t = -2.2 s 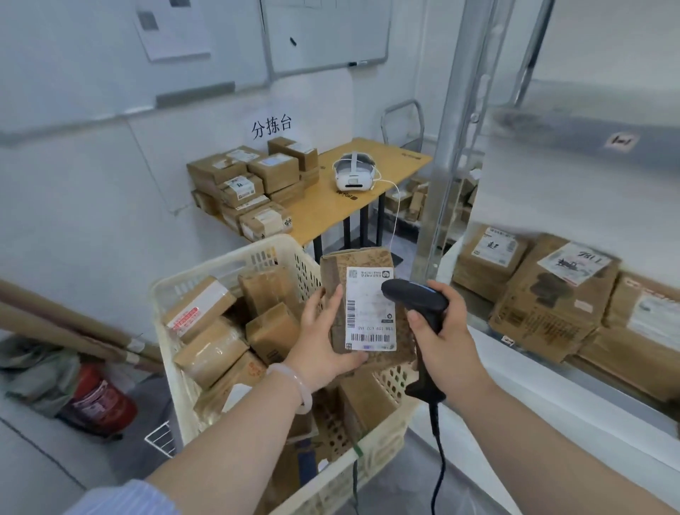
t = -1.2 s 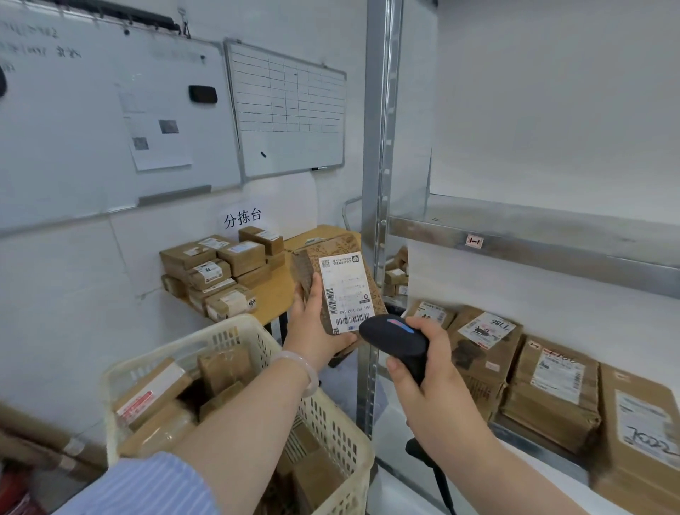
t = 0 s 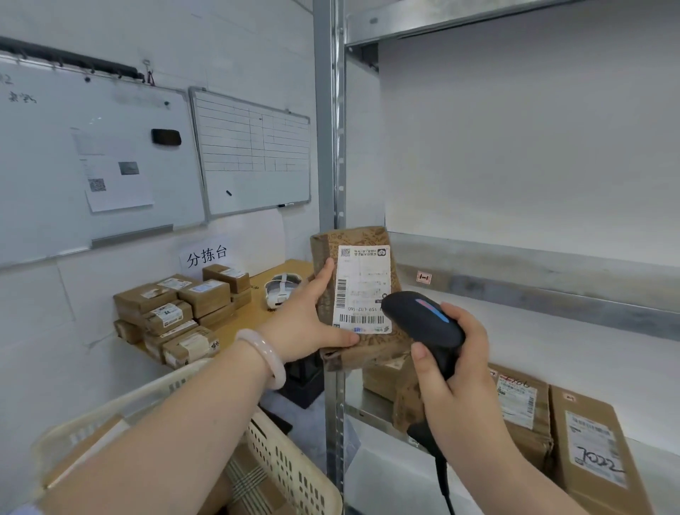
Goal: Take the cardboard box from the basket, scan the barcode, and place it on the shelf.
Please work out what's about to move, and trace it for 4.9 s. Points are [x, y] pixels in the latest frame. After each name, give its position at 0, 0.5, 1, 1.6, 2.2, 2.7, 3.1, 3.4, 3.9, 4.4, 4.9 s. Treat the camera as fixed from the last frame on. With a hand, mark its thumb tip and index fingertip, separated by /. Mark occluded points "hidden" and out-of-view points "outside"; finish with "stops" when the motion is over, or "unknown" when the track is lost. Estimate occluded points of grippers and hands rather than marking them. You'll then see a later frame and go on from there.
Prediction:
black handheld barcode scanner: [438, 340] [460, 257] [436, 218] [412, 260] [259, 436] [197, 455] [150, 397] [137, 396] [132, 405] [152, 377] [222, 344]
cardboard box with black printed characters: [359, 295] [405, 251] [404, 230] stops
cardboard box with white and red tape: [85, 451] [85, 451] [85, 451] [85, 451] [85, 451] [85, 451] [86, 440] [97, 443] [100, 444] [122, 418] [182, 379]
left hand: [357, 341]/[329, 258] [406, 255]/[387, 212] [398, 217]/[381, 198] [384, 254]/[362, 216] [228, 444]/[195, 411] [150, 499]/[118, 477] [98, 450]/[70, 442] [92, 448]/[65, 446] [85, 455]/[63, 450] [110, 426]/[88, 416] [199, 400]/[166, 353]
right hand: [411, 345]/[442, 309] [440, 258]/[471, 227] [424, 217]/[441, 191] [396, 268]/[418, 232] [248, 452]/[253, 409] [184, 470]/[191, 429] [139, 405]/[148, 377] [127, 403]/[138, 377] [122, 409]/[131, 388] [141, 381]/[151, 360] [209, 346]/[226, 324]

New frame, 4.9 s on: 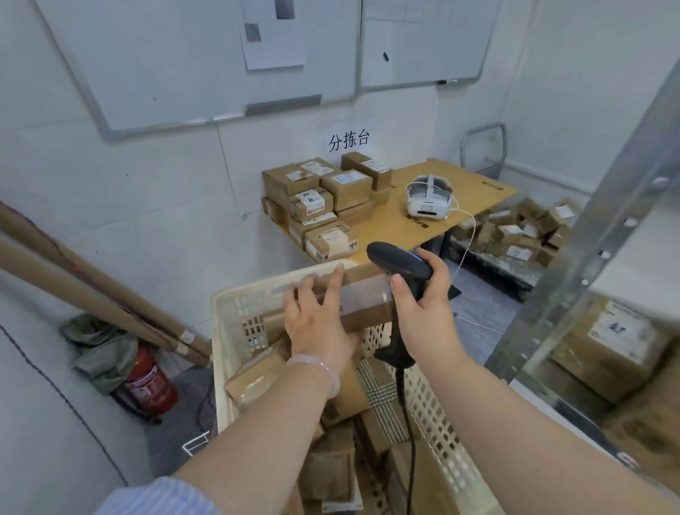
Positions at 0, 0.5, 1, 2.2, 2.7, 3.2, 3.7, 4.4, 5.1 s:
black handheld barcode scanner: [411, 276] [585, 345] [669, 370] outside outside outside hidden hidden hidden
cardboard box with white and red tape: [351, 301] [490, 373] [568, 392] [612, 306] outside outside outside hidden outside
left hand: [364, 327]/[335, 264] [496, 360]/[424, 320] [544, 385]/[509, 310] [580, 364]/[538, 241] [668, 392]/[633, 247] outside outside outside outside
right hand: [396, 274]/[417, 248] [560, 342]/[596, 313] [645, 365]/outside outside outside outside unknown

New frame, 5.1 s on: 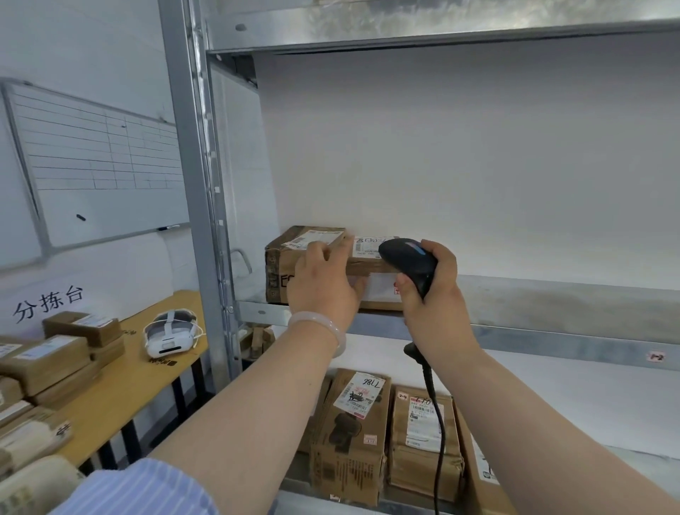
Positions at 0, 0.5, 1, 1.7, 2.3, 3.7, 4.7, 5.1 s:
black handheld barcode scanner: [419, 270] [312, 430] outside outside outside outside outside outside
clear-taped cardboard box with blue-marked label: hidden outside outside outside outside outside [413, 504] [492, 507]
left hand: [361, 274]/[347, 232] [247, 437]/[219, 392] outside outside outside outside outside/[379, 471] outside/[453, 470]
right hand: [401, 276]/[419, 243] [294, 442]/[309, 406] outside outside outside outside outside outside

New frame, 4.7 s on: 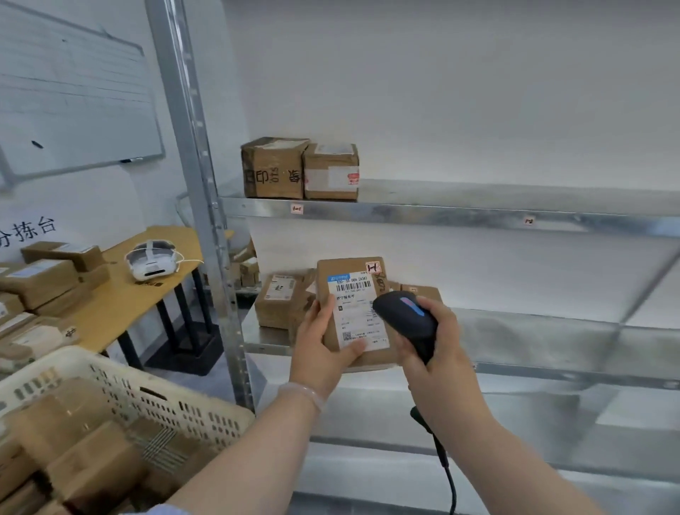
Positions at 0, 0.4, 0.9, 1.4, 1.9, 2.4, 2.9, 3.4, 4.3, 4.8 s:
black handheld barcode scanner: [416, 330] [492, 330] [521, 332] [559, 259] [485, 170] [448, 155] [438, 164] [304, 331] [112, 381] [126, 402]
clear-taped cardboard box with blue-marked label: [356, 311] [407, 308] [419, 306] [440, 232] [411, 185] [398, 171] [392, 173] stops
cardboard box with yellow-marked handwritten label: [82, 462] [82, 462] [82, 462] [82, 462] [82, 462] [82, 462] [82, 462] [82, 462] [82, 462] [97, 457]
left hand: [363, 345]/[334, 296] [409, 340]/[382, 290] [423, 336]/[391, 286] [442, 253]/[402, 205] [423, 164]/[383, 139] [398, 159]/[376, 111] [384, 173]/[359, 132] [243, 350]/[205, 318] [54, 459]/[15, 453] [89, 445]/[52, 449]
right hand: [394, 337]/[413, 300] [465, 340]/[489, 306] [489, 340]/[519, 308] [521, 263]/[567, 226] [466, 169]/[496, 139] [433, 155]/[456, 130] [420, 169]/[443, 135] [287, 341]/[298, 306] [100, 391]/[104, 363] [111, 408]/[120, 385]

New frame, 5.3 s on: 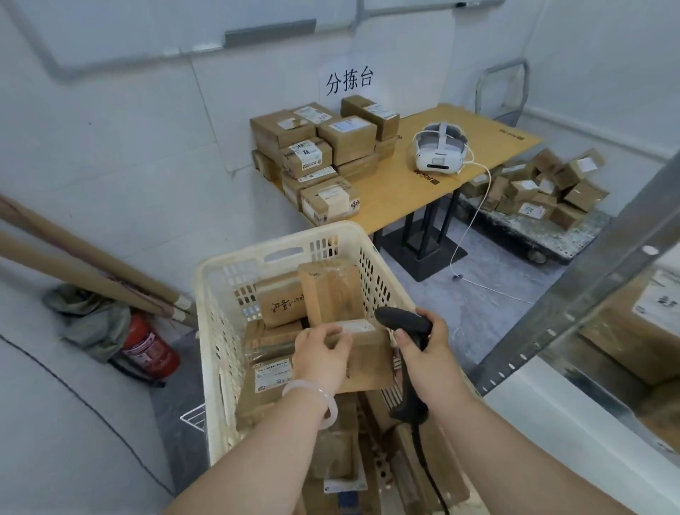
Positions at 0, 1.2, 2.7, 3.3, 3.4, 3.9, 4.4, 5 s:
cardboard box with yellow-marked handwritten label: [359, 356] outside hidden hidden hidden hidden hidden hidden
left hand: [348, 329]/[343, 327] outside unknown

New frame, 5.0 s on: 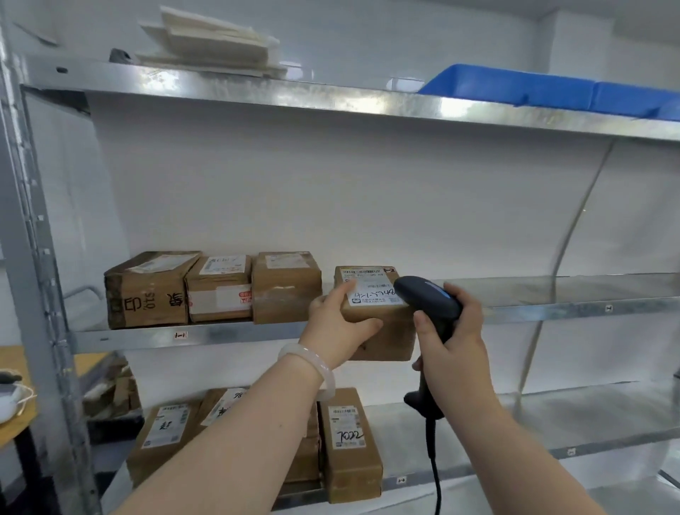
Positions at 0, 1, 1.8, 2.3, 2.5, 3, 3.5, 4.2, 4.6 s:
black handheld barcode scanner: [439, 312] [397, 271] outside outside outside outside outside outside outside
cardboard box with yellow-marked handwritten label: [373, 310] [357, 284] hidden hidden hidden hidden hidden hidden hidden
left hand: [377, 319]/[352, 275] [353, 280]/[330, 239] outside outside outside outside outside outside outside
right hand: [419, 315]/[442, 287] [387, 272]/[399, 251] outside/[165, 493] outside outside outside outside outside outside

